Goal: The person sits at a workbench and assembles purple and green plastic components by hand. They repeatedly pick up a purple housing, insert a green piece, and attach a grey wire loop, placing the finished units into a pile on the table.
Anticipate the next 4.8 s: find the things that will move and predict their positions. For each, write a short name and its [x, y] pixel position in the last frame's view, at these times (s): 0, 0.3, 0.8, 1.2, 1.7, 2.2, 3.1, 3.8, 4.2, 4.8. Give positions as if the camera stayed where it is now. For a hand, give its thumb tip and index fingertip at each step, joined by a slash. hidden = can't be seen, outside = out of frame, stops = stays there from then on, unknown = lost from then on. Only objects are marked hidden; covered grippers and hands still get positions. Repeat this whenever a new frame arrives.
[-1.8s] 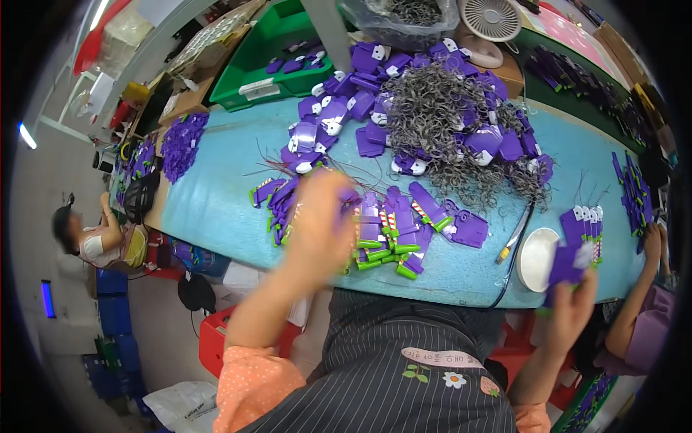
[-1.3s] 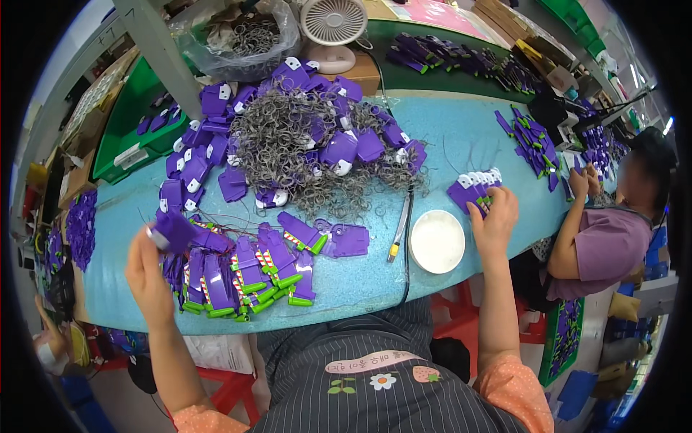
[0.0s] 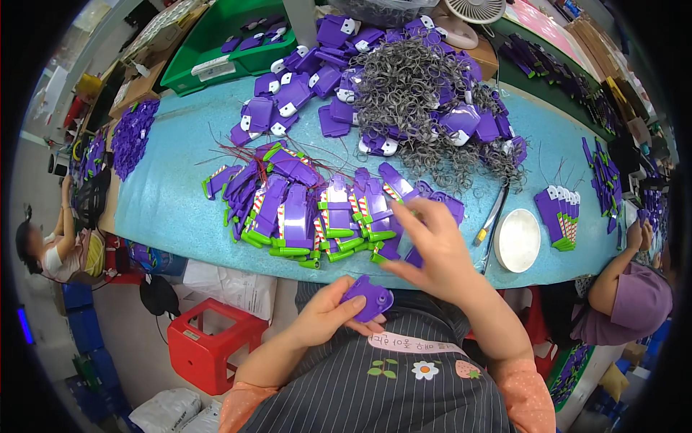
purple housing half: [368, 300] [360, 274] [375, 254] [388, 262] [406, 287] [413, 283] [405, 282] [409, 293] [414, 304] [427, 283]
purple striped wing with green tip: [377, 213] [413, 243] [444, 243] [397, 294] [396, 321] [415, 316] [403, 314] hidden hidden hidden
left hand: [362, 296]/[373, 296] [355, 281]/[370, 271] [372, 255]/[378, 241] [385, 262]/[402, 249] [403, 291]/[416, 286] [411, 299]/[421, 277] [402, 297]/[413, 280] [408, 306]/[414, 285] [413, 313]/[421, 291] [417, 295]/[421, 273]
right hand: [402, 271]/[411, 215] [422, 277]/[425, 249] [452, 281]/[457, 255] [433, 311]/[420, 288] [447, 262]/[442, 239] [441, 280]/[449, 269] [432, 275]/[443, 267] [439, 283]/[449, 284] [431, 283]/[439, 282] [436, 286]/[434, 263]

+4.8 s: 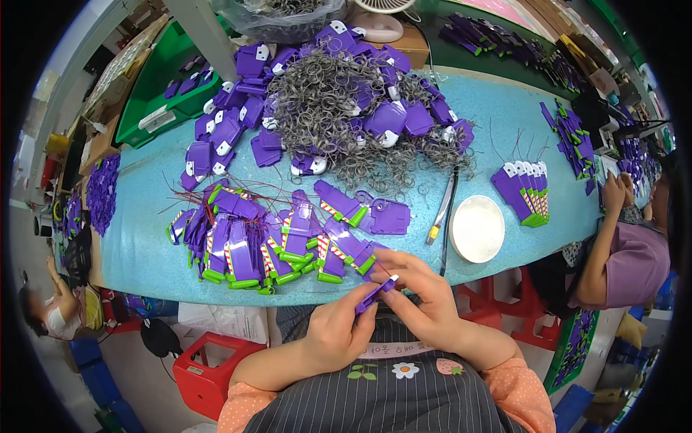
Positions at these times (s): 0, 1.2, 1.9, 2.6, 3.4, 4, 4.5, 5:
purple housing half: [375, 294] [387, 298] [389, 287] [370, 318] [383, 321] [396, 321] [346, 293] [364, 299]
purple housing cover with white cap: [374, 260] [374, 260] [374, 260] [374, 260] [390, 317] [400, 320] [354, 288] [368, 296]
purple striped wing with green tip: hidden [388, 331] [387, 322] [375, 347] [381, 354] [394, 342] [379, 312] [388, 318]
grey wire loop spring: hidden [474, 236] [418, 288] [384, 317] hidden hidden hidden hidden
left hand: [369, 307]/[367, 285] [381, 316]/[392, 288] [390, 310]/[401, 281] [373, 340]/[387, 316] [386, 345]/[396, 312] [391, 335]/[395, 313] [358, 301]/[359, 284] [368, 308]/[368, 290]
right hand: [385, 297]/[378, 274] [492, 235]/[495, 237] [430, 288]/[429, 287] [398, 280]/[401, 268] [401, 316]/[399, 297] [412, 322]/[422, 312] [397, 332]/[405, 312] [390, 316]/[393, 311]

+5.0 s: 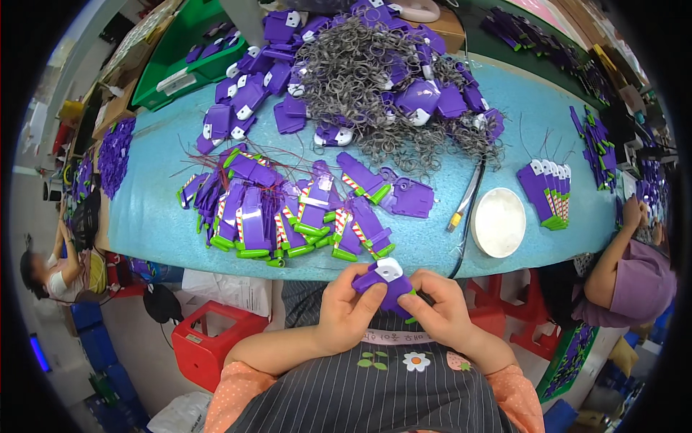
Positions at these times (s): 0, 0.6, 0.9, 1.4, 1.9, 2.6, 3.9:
purple housing half: [381, 280] [564, 177] stops
purple housing cover with white cap: [384, 277] [567, 174] [564, 183] [564, 177] stops
purple striped wing with green tip: [402, 303] [557, 205] [554, 207] [562, 208] stops
purple housing half: hidden [246, 92] [326, 233] [394, 280] [341, 247] [367, 279] [377, 280]
purple housing cover with white cap: hidden [249, 88] [334, 233] [398, 279] [422, 239] stops
purple striped wing with green tip: [370, 227] [370, 227] [370, 227] [370, 227] [370, 227] [355, 325] hidden
left hand: [381, 290]/[383, 271] [246, 111]/[237, 83] [334, 249]/[330, 193] [382, 311]/[389, 267] [333, 252]/[346, 236] [356, 278]/[375, 275] [375, 294]/[379, 266]
right hand: [401, 301]/[405, 296] [567, 196]/[571, 189] [534, 202]/[560, 191] [394, 303]/[408, 249] [387, 274]/[390, 227] [427, 252]/[408, 242] [397, 269]/[404, 255]

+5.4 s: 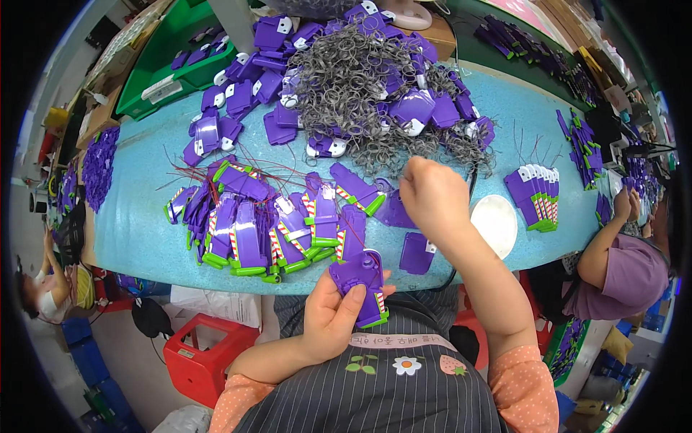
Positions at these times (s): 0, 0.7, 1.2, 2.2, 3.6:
purple housing half: [357, 275] [353, 276] [372, 279] [394, 297] [407, 302]
purple housing cover with white cap: [417, 253] [417, 253] [417, 253] [417, 253] [406, 301]
purple striped wing with green tip: [371, 307] [370, 310] [381, 318] [389, 329] [401, 335]
grey wire loop spring: hidden [411, 250] [490, 240] [414, 292] hidden
left hand: [361, 290]/[366, 261] [356, 293]/[360, 265] [372, 299]/[382, 269] [386, 317]/[402, 287] [413, 324]/[419, 293]
right hand: [405, 180]/[415, 175] [415, 258]/[420, 245] [497, 247]/[500, 248] [425, 300]/[426, 296] [421, 291]/[414, 271]

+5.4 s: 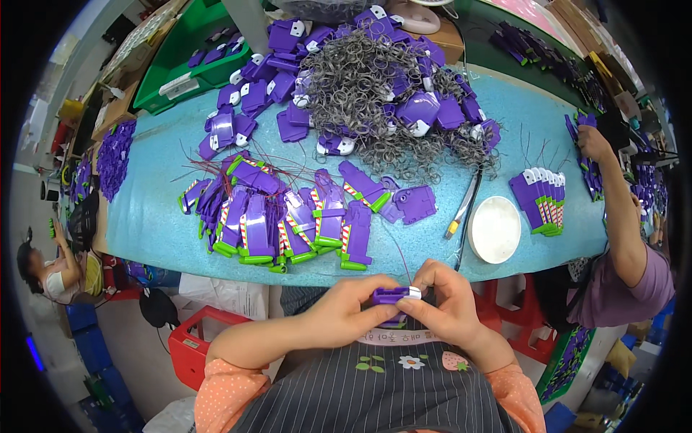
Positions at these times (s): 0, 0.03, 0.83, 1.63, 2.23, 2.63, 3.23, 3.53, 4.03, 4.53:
purple housing half: [394, 298] [394, 296] [377, 278] [410, 291] [525, 184] [562, 188] stops
purple housing cover with white cap: [397, 293] [397, 291] [379, 273] [413, 287] [526, 180] [563, 184] stops
purple striped wing with green tip: [394, 319] [395, 316] [395, 308] [401, 306] [534, 204] [560, 213] stops
purple housing half: hidden hidden hidden hidden [216, 116] [417, 312] [386, 274] [368, 254] [350, 217] [385, 248]
purple housing cover with white cap: hidden hidden hidden hidden [216, 114] [413, 314] [393, 274] [395, 259] [397, 232] [397, 232]
purple striped wing with green tip: hidden hidden hidden hidden hidden hidden hidden hidden [415, 215] [368, 222]
left hand: [396, 308]/[399, 295] [397, 304]/[400, 290] [378, 283]/[380, 269] [393, 310]/[390, 293] [206, 124]/[205, 105] [396, 315]/[411, 310] [379, 296]/[383, 261] [355, 269]/[357, 249] [342, 223]/[335, 207] [367, 261]/[360, 240]
right hand: [401, 305]/[414, 297] [401, 303]/[415, 294] [395, 302]/[397, 298] [415, 298]/[408, 280] [525, 188]/[535, 178] [459, 289]/[476, 227] [395, 295]/[403, 248] [418, 267]/[429, 215] [431, 246]/[428, 224] [393, 253]/[394, 240]

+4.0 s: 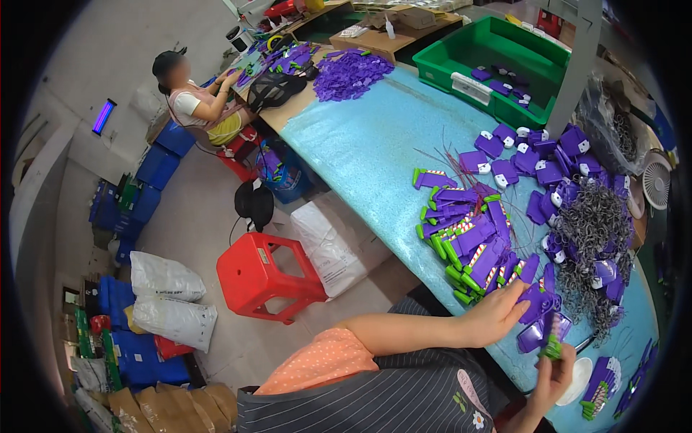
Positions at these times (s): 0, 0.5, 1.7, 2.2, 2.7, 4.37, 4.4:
purple housing half: [530, 303] [520, 339] [508, 340] [514, 353] [510, 356] [519, 336] [516, 333]
purple striped wing with green tip: [555, 333] [527, 314] [486, 366] [497, 378] [491, 378] [505, 367] [503, 363]
left hand: [524, 303]/[524, 289] [506, 338]/[522, 322] [506, 347]/[513, 342] [505, 364]/[520, 354] [502, 365]/[516, 358] [511, 343]/[523, 331] [510, 344]/[522, 331]
right hand: [545, 360]/[556, 345] [515, 346]/[525, 338] [547, 356]/[555, 347] [529, 367]/[537, 363] [529, 365]/[537, 364] [580, 315]/[583, 317] [581, 314]/[583, 317]

